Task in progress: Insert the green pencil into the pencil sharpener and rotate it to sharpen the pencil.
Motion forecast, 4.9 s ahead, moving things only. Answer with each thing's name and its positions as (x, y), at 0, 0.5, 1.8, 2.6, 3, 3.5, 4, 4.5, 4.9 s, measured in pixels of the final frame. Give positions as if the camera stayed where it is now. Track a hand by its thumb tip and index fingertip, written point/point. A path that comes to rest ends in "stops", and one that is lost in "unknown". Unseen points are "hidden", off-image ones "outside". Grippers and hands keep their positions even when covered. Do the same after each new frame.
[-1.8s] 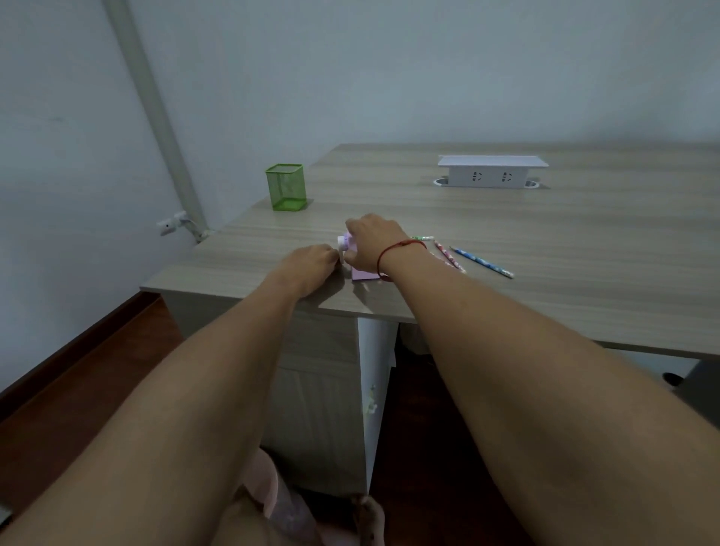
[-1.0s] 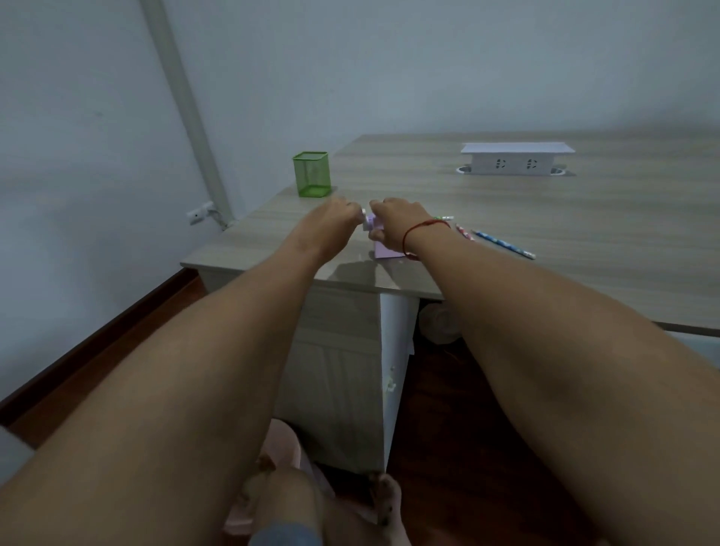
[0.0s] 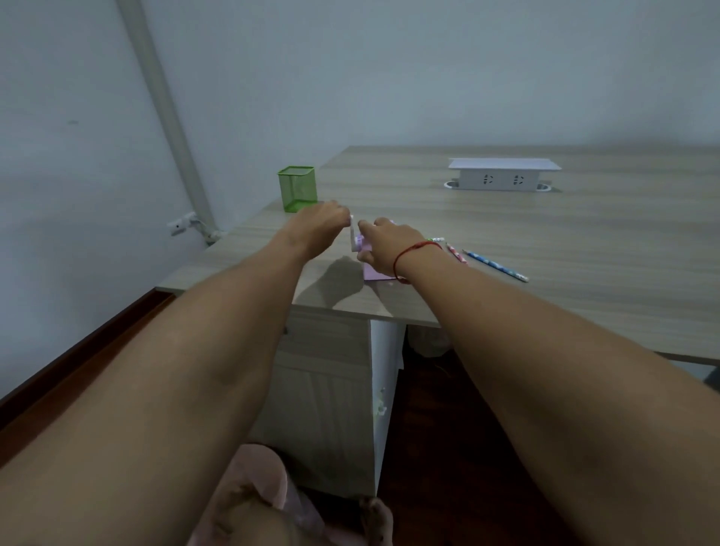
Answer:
left hand: (335, 221)/(337, 228) (344, 253)/(345, 253) (342, 215)/(339, 222) (345, 270)/(340, 277) (342, 261)/(339, 259) (339, 215)/(338, 215) (335, 237)/(340, 237) (346, 261)/(346, 259) (348, 268)/(344, 273)

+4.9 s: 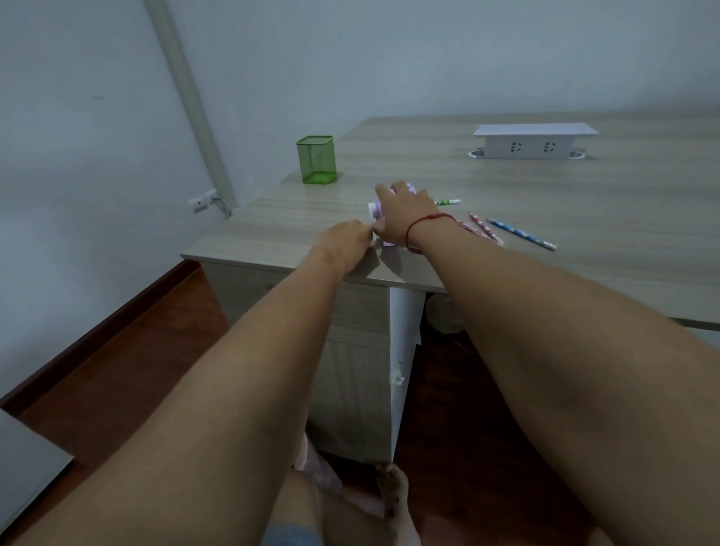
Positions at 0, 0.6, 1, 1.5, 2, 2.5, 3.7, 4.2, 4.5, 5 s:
left hand: (368, 236)/(364, 242) (357, 183)/(365, 184) (350, 182)/(357, 186) (353, 180)/(354, 185) (361, 239)/(359, 238) (368, 235)/(362, 241) (357, 192)/(357, 195) (369, 235)/(363, 238) (358, 212)/(357, 212) (360, 178)/(357, 181)

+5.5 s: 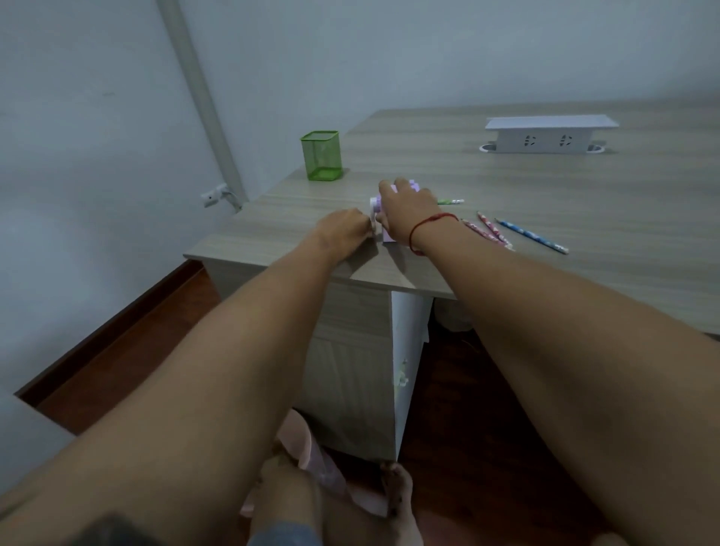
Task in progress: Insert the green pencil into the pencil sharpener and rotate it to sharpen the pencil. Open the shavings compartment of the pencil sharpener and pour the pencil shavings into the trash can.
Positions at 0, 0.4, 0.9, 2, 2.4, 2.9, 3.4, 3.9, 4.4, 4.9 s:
purple pencil sharpener: (391, 213) (392, 217) (399, 210) (408, 212) stops
pink shavings tray: hidden hidden hidden hidden hidden hidden hidden (414, 233) (415, 231) (454, 207)
green patterned pencil: (448, 202) (448, 202) hidden (505, 215) (505, 222) (508, 228) (511, 235) stops
left hand: (369, 228)/(362, 232) (368, 221)/(366, 223) (364, 178)/(368, 197) (395, 183)/(398, 197) (394, 183)/(398, 197) (399, 177)/(401, 175) (396, 182)/(388, 202) (391, 185)/(384, 205) (391, 184)/(384, 205) (399, 180)/(391, 203)
right hand: (380, 219)/(387, 192) (382, 198)/(385, 168) (430, 197)/(427, 195) (540, 215)/(529, 217) (527, 215)/(522, 207) (462, 212)/(465, 201) (397, 234)/(412, 217) (403, 239)/(416, 230) (411, 238)/(419, 227) (461, 222)/(471, 208)

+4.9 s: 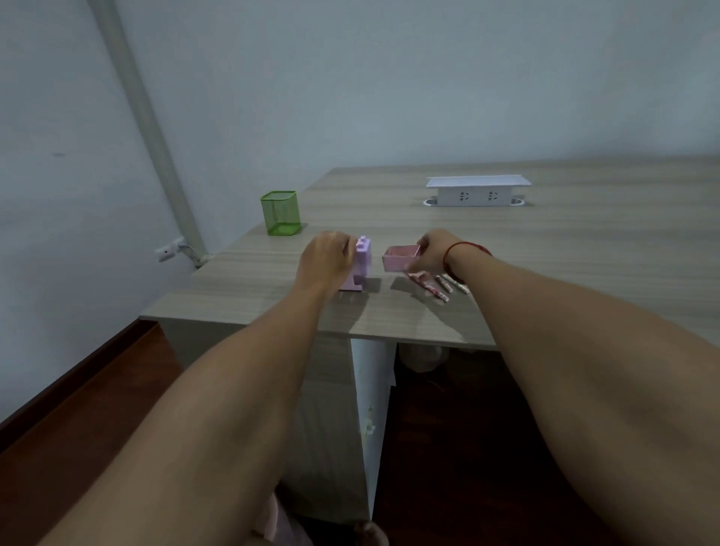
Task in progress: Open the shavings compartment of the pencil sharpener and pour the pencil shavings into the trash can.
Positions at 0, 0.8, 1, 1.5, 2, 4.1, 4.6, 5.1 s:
pink shavings tray: (401, 259) (175, 295) (147, 373) (191, 479) (208, 501) (206, 494) stops
left hand: (351, 237)/(345, 257) (159, 304)/(165, 294) (132, 386)/(139, 379) (178, 485)/(189, 479) (196, 504)/(202, 524) (188, 485)/(195, 514) (181, 482)/(190, 508) (185, 475)/(186, 503)
right hand: (407, 272)/(416, 259) (176, 310)/(195, 281) (143, 385)/(164, 363) (188, 484)/(202, 466) (208, 496)/(219, 491) (197, 476)/(203, 491) unknown

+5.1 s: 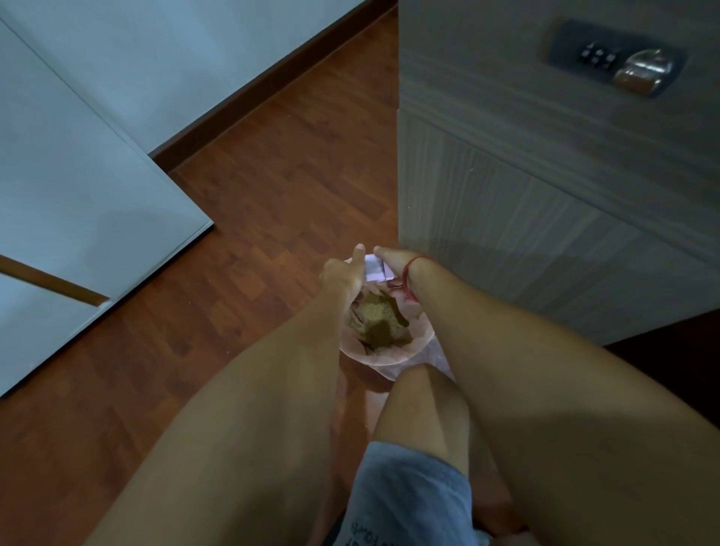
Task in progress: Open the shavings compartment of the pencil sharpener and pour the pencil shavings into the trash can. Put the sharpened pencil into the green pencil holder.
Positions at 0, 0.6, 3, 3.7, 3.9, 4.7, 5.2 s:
pink shavings tray: (377, 268) (377, 266) (398, 245) (386, 250) (387, 233) hidden hidden
right hand: (371, 247)/(374, 276) (374, 250)/(378, 270) (400, 229)/(405, 242) unknown

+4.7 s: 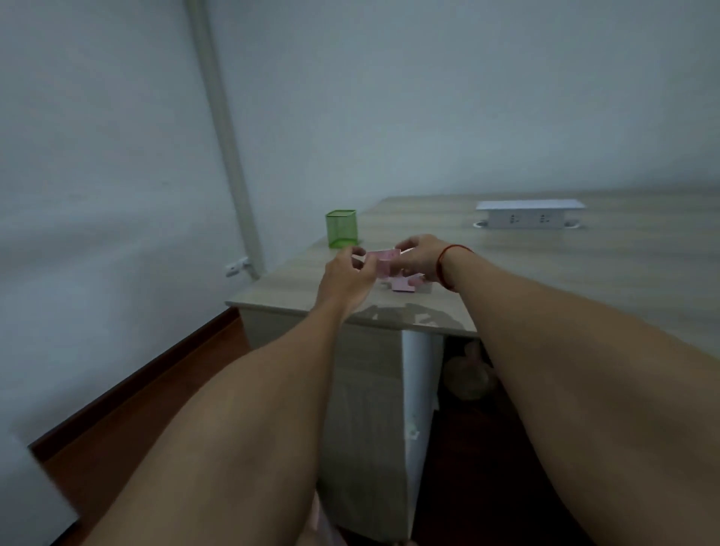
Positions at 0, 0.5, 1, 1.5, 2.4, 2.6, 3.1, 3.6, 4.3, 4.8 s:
purple pencil sharpener: (405, 279) (412, 263) (409, 265) (401, 269) (337, 267) stops
pink shavings tray: (382, 262) (438, 279) (430, 279) (417, 283) hidden hidden hidden hidden hidden hidden
pink patterned pencil: hidden hidden hidden hidden (478, 289) (478, 289) (478, 289) (449, 292) (359, 172) (333, 178)
pink patterned pencil: hidden hidden hidden hidden (487, 283) (487, 283) (487, 283) (481, 276) (380, 177) (353, 176)
left hand: (372, 255)/(368, 256) (419, 242)/(402, 244) (413, 246)/(401, 244) (389, 251)/(391, 247) (330, 250)/(325, 265) (324, 241)/(308, 248) (452, 260)/(437, 269) (456, 278)/(446, 276) (357, 175)/(355, 174) (333, 177)/(329, 176)
right hand: (387, 269)/(389, 254) (440, 289)/(447, 278) (430, 291)/(440, 272) (414, 295)/(423, 277) (337, 284)/(344, 277) (342, 283)/(356, 268) (484, 261)/(485, 262) (482, 276)/(494, 278) (383, 189)/(384, 185) (351, 182)/(354, 179)

